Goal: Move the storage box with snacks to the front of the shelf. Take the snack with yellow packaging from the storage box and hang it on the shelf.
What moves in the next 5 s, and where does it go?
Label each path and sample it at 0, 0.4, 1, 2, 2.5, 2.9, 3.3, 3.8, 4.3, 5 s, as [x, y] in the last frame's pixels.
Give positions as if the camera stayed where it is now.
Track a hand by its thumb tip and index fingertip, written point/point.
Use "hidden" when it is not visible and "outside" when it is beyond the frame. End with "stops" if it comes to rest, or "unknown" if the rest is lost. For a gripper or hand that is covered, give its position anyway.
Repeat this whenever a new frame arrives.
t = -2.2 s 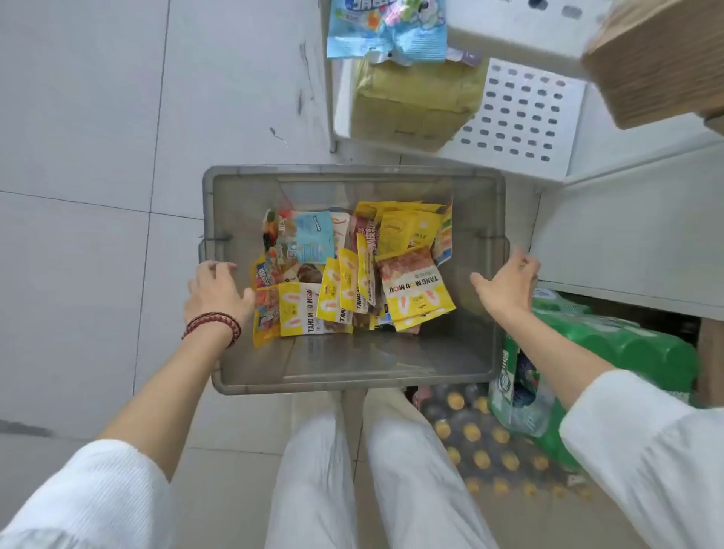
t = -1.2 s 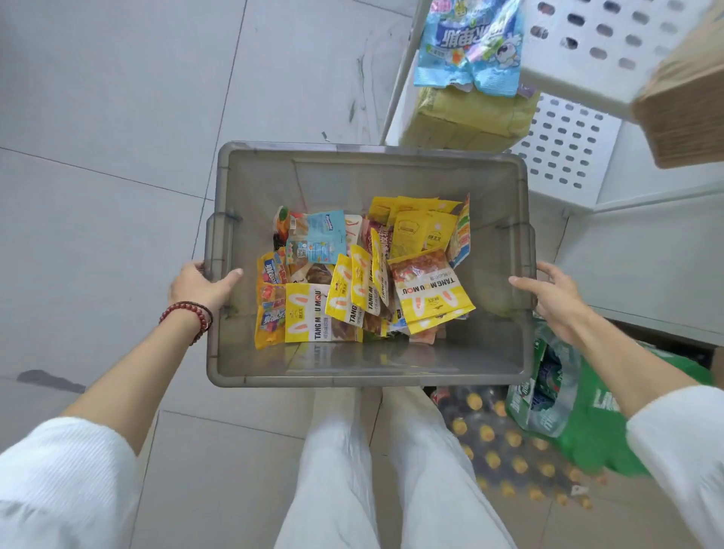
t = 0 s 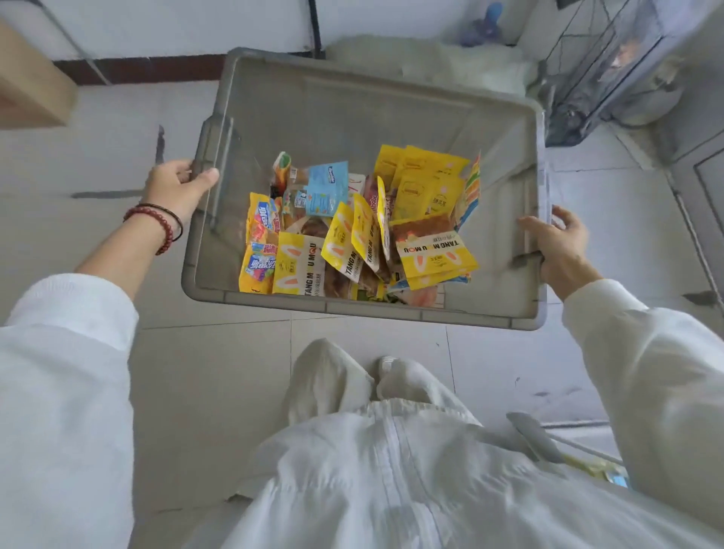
gray translucent storage box: [371, 192] [217, 145] [58, 84] [43, 42] [93, 89] [113, 103] [122, 112] [133, 117] stops
yellow cola gummy packet: [384, 223] [384, 223] [384, 223] [384, 223] [384, 223] [384, 223] [384, 223] [384, 223] [107, 94] [101, 98]
yellow cola gummy packet: [342, 243] [342, 243] [342, 243] [342, 243] [342, 243] [342, 243] [342, 243] [342, 243] [98, 111] [81, 99]
left hand: [214, 174]/[212, 172] outside outside outside outside outside [17, 90]/[4, 81] [78, 100]/[80, 103] [101, 102]/[102, 107] [78, 102]/[78, 107]
right hand: [518, 215]/[545, 206] [313, 97]/[338, 82] [99, 8]/[132, 5] outside [110, 36]/[128, 31] [134, 60]/[148, 55] [139, 77]/[152, 64] [101, 93]/[110, 86] [116, 92]/[101, 86] [114, 92]/[113, 90]

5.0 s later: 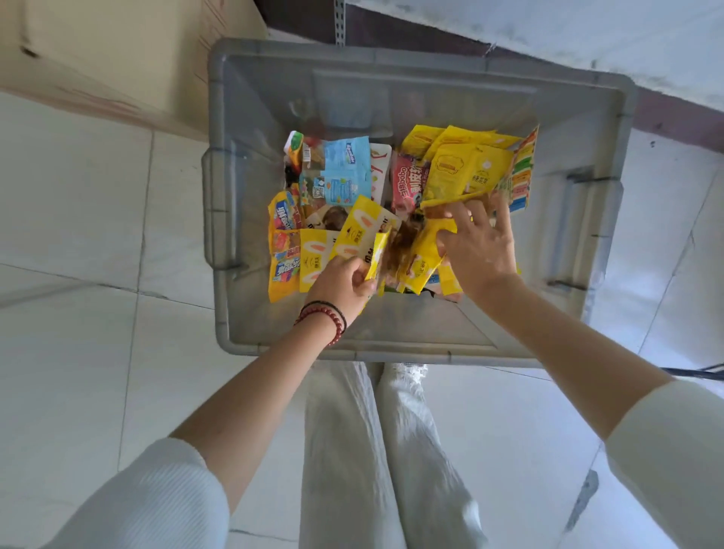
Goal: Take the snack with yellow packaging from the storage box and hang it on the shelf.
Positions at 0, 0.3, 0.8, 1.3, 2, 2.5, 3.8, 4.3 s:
yellow cola gummy packet: [416, 256] [423, 292] hidden hidden hidden hidden hidden hidden
yellow cola gummy packet: [376, 258] [308, 272] hidden hidden hidden hidden hidden hidden
left hand: [373, 277]/[364, 276] [314, 306]/[301, 301] unknown
right hand: [461, 260]/[456, 250] [469, 319]/[459, 302] unknown

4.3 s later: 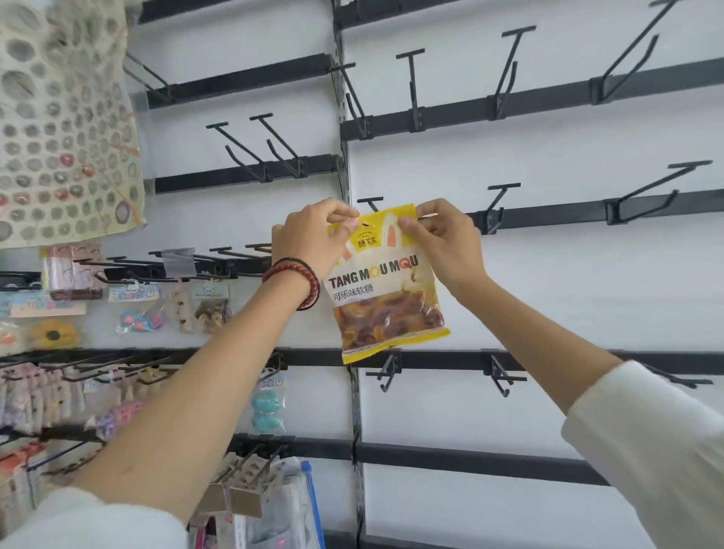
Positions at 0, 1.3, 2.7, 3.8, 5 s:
yellow cola gummy packet: [384, 283] [380, 282] [388, 264] stops
left hand: [354, 212]/[355, 213] [341, 215]/[361, 221] outside outside outside
right hand: [399, 216]/[410, 219] [412, 221]/[398, 217] outside outside outside

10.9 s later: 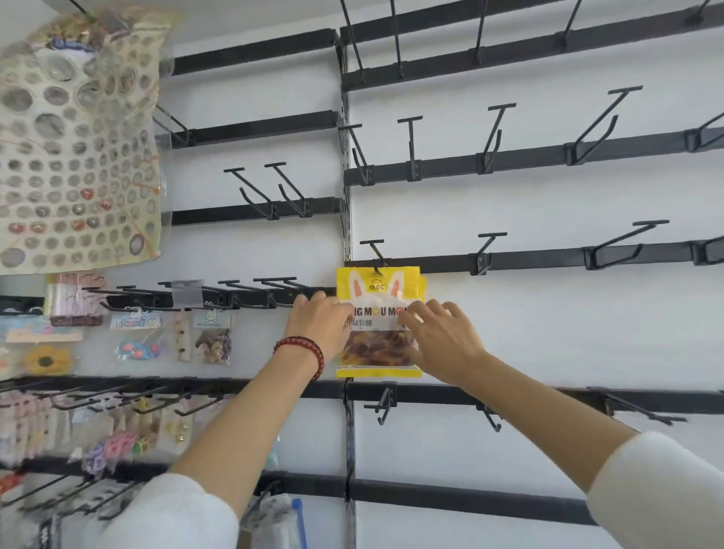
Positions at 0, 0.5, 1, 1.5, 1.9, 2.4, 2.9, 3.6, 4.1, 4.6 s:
left hand: [351, 317]/[354, 308] [347, 455]/[345, 458] outside outside unknown
right hand: [402, 340]/[397, 312] [408, 462]/[407, 438] outside outside unknown

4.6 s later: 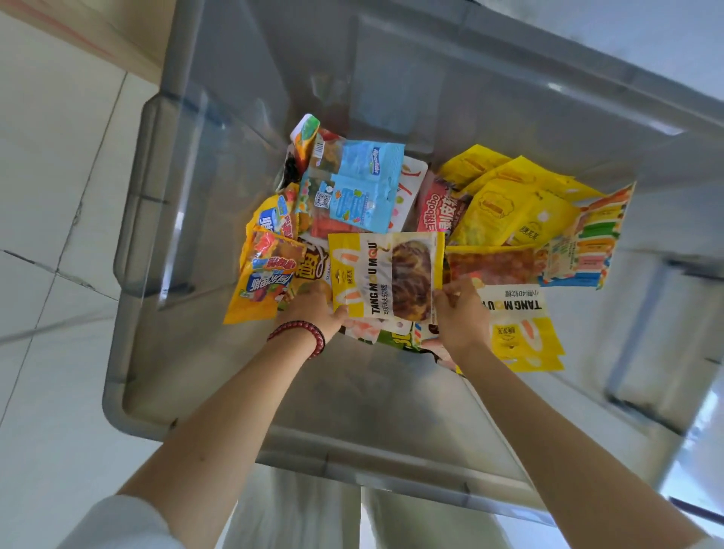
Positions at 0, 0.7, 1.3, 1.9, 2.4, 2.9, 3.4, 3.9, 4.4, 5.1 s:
yellow cola gummy packet: [386, 275] [374, 283] [354, 292] [348, 286] [353, 286] [365, 297] [359, 283] [330, 278] hidden hidden
yellow gummy packet: [511, 217] [511, 217] [511, 217] [511, 217] [518, 219] [509, 235] [507, 289] [504, 315] outside hidden
left hand: [344, 302]/[323, 295] [334, 279]/[321, 275] [317, 293]/[303, 287] [313, 284]/[301, 284] [320, 286]/[304, 286] [338, 300]/[322, 304] [332, 283]/[320, 285] [320, 300]/[305, 296] unknown
right hand: [439, 289]/[438, 291] [408, 343]/[411, 337] [493, 279]/[499, 267] [498, 209]/[534, 155] [488, 243]/[506, 208] [473, 289]/[479, 264] [513, 349]/[512, 345] [542, 362]/[533, 345] outside unknown

